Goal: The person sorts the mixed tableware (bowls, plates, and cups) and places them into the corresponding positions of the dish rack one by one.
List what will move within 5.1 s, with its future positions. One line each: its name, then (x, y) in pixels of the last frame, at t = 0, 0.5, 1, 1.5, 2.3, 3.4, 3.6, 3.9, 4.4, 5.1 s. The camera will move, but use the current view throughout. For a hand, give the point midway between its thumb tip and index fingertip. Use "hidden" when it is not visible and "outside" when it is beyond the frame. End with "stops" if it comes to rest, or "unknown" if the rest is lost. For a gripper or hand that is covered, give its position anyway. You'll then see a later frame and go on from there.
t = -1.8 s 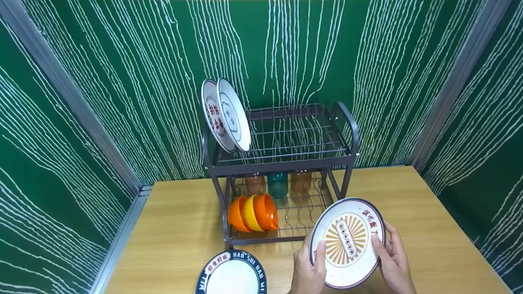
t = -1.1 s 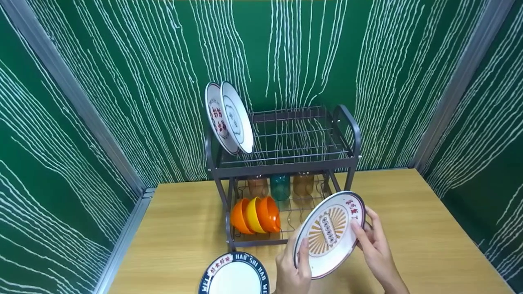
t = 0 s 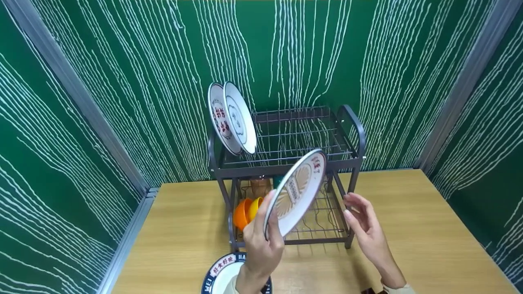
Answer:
white plate with yellow sunburst pattern: (295, 192) (279, 172) (264, 150) (259, 139) (253, 113) (257, 113) (258, 114) (257, 114) (254, 113) (253, 116)
left hand: (287, 201) (271, 185) (258, 165) (252, 151) (251, 124) (261, 119) (262, 119) (261, 119) (262, 116) (267, 123)
right hand: (359, 202) (365, 191) (357, 190) (353, 193) stops

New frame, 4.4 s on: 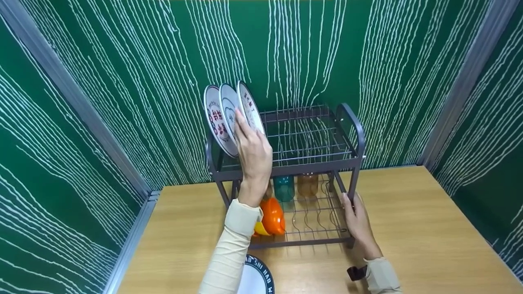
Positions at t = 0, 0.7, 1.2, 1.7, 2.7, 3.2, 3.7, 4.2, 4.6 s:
white plate with dark blue lettered rim: (250, 283) (250, 283) (250, 283) (250, 283) (250, 283) (250, 283) (250, 283) (250, 283) (239, 286)
left hand: (259, 118) (263, 125) (264, 148) (257, 175) (238, 228) (234, 245) (230, 256) (226, 268) (223, 276)

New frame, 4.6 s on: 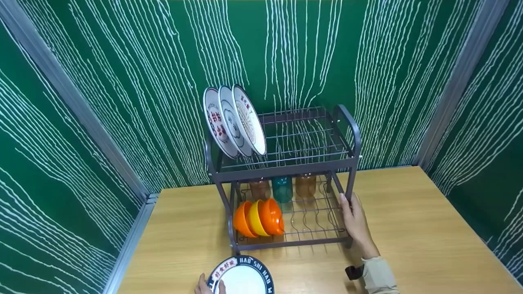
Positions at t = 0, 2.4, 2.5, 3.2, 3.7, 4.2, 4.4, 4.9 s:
white plate with dark blue lettered rim: (241, 283) (278, 277) (281, 277) (298, 273) (300, 269) (301, 272) (302, 274) (296, 270)
left hand: (222, 277) (253, 267) (256, 265) (269, 251) (272, 248) (278, 247) (280, 245) (277, 235)
right hand: (351, 197) (358, 221) (357, 227) unknown

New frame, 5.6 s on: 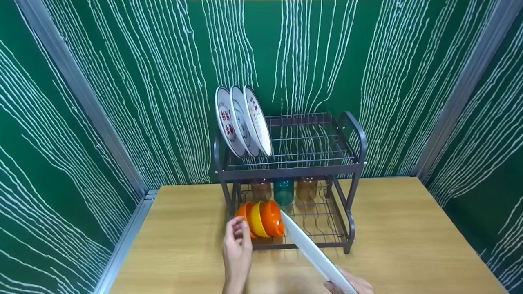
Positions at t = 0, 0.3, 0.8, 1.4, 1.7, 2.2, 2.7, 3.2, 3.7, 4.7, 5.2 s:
white plate with dark blue lettered rim: (316, 250) (322, 243) (325, 229) (326, 206) (326, 196) (327, 176) (320, 152) (309, 132) (299, 119) (282, 115) (271, 113)
left hand: (256, 218) (243, 210) (242, 199) stops

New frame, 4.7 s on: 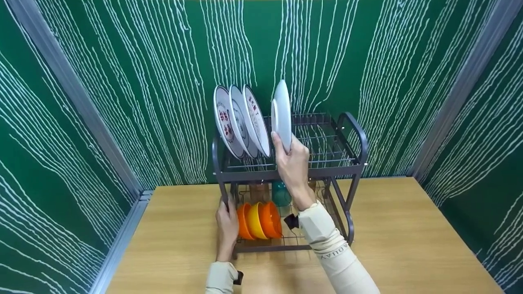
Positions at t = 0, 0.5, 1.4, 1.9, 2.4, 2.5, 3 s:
white plate with dark blue lettered rim: (282, 116) (270, 114) (267, 117) stops
right hand: (285, 134) (277, 130) (279, 133) (289, 153) (309, 179) (312, 185) unknown

